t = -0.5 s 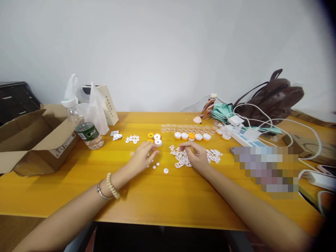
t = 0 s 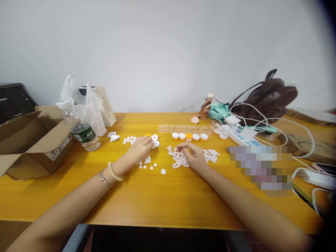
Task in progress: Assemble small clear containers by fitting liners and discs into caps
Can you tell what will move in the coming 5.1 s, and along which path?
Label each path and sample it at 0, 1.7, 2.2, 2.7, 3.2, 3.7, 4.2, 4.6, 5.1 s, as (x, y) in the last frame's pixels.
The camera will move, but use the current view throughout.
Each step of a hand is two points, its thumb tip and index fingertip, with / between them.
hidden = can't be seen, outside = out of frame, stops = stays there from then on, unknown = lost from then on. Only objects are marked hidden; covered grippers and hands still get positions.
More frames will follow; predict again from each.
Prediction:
white round plastic disc: (156, 143) (162, 169) (162, 169) (162, 169) (162, 169) (162, 170) (162, 171) stops
tiny clear plastic piece: hidden hidden hidden hidden hidden (130, 155) (130, 155) (160, 166) (163, 165)
left hand: (149, 146)/(152, 148) (174, 209)/(186, 218) unknown
right hand: (183, 147)/(177, 148) (180, 151)/(174, 153) (175, 157)/(168, 157) (171, 160)/(164, 161) (169, 163)/(164, 164) (166, 174)/(161, 167) (166, 172)/(161, 165) (164, 168)/(164, 170) (164, 167)/(164, 169)

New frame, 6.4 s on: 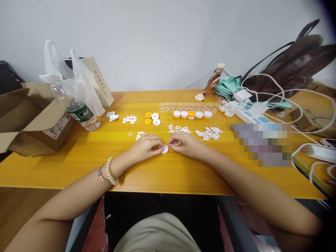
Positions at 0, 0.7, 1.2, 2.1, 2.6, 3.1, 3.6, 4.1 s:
right hand: (170, 145)/(170, 147) (170, 146)/(169, 148) (169, 148)/(166, 148) (166, 151)/(164, 151) stops

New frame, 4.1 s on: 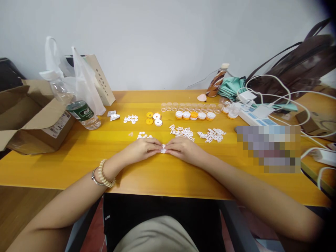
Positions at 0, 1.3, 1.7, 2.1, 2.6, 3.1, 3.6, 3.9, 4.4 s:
small white round insert: hidden hidden hidden (149, 139) (160, 149) (161, 148) hidden hidden hidden
left hand: (160, 152)/(165, 151) (151, 137)/(154, 137) (146, 135)/(149, 135) (149, 140)/(151, 140) (160, 152)/(162, 152) (160, 148)/(161, 150) (158, 152)/(158, 153) (158, 151)/(158, 152) (162, 154)/(161, 153)
right hand: (166, 151)/(164, 151) (165, 154)/(165, 152) (166, 155)/(164, 147) (166, 155)/(163, 147) (165, 157)/(161, 149) stops

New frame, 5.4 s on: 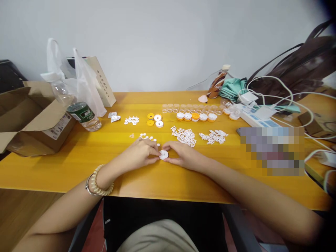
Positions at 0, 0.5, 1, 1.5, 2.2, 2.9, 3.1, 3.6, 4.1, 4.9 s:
white round plastic disc: (163, 155) (163, 155) (163, 154) (163, 155) (163, 156) (163, 156) (163, 156) (162, 155) (163, 149) (165, 144)
left hand: (159, 158)/(162, 159) (157, 157)/(161, 156) (160, 146)/(159, 147) (166, 143)/(163, 146) (164, 160)/(164, 152) (164, 159)/(164, 153) (163, 159)/(164, 154) (165, 161)/(164, 153) (161, 152)/(170, 144) (160, 146)/(166, 140)
right hand: (165, 160)/(163, 152) (165, 160)/(161, 153) (166, 160)/(161, 152) (168, 148)/(166, 145) (169, 156)/(166, 157) (170, 158)/(166, 159) (171, 160)/(168, 161) (168, 157)/(167, 159) (168, 149)/(170, 142) (169, 150)/(165, 139)

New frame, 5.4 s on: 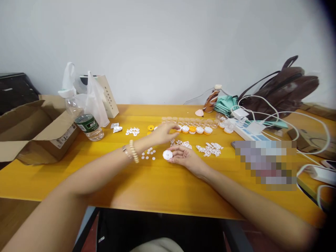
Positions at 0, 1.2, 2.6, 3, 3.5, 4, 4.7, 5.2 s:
orange round cap: (193, 129) (160, 146) (166, 154) (166, 156) (167, 159) (167, 161) (165, 159) (163, 163)
left hand: (179, 133)/(180, 129) (157, 149)/(161, 141) (163, 159)/(170, 149) (163, 161)/(171, 150) (163, 163)/(171, 156) (165, 164)/(171, 158) (168, 166)/(171, 157) (165, 168)/(169, 162)
right hand: (169, 160)/(168, 150) (170, 159)/(169, 150) (169, 162)/(165, 151) (169, 163)/(169, 150) (169, 162)/(171, 152) (170, 164)/(173, 150) (170, 163)/(174, 152) (199, 138)/(202, 140)

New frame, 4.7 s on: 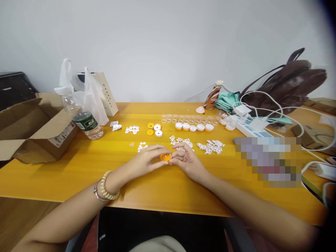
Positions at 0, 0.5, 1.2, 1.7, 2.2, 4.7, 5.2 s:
orange round cap: (166, 157) (164, 162) (167, 165) stops
flat white perforated liner: hidden hidden hidden (185, 140) (181, 141) (167, 155) (167, 155)
flat white perforated liner: hidden hidden hidden (176, 151) (176, 147) (163, 153) (163, 153)
left hand: (168, 164)/(172, 155) (166, 166)/(170, 160) (172, 173)/(173, 161) (173, 156)/(177, 159) (173, 154)/(175, 155) (162, 154)/(164, 151) (162, 155)/(165, 152)
right hand: (171, 161)/(175, 149) (201, 135)/(203, 138) (207, 137)/(209, 140) (184, 137)/(185, 138) (180, 139)/(181, 135) unknown

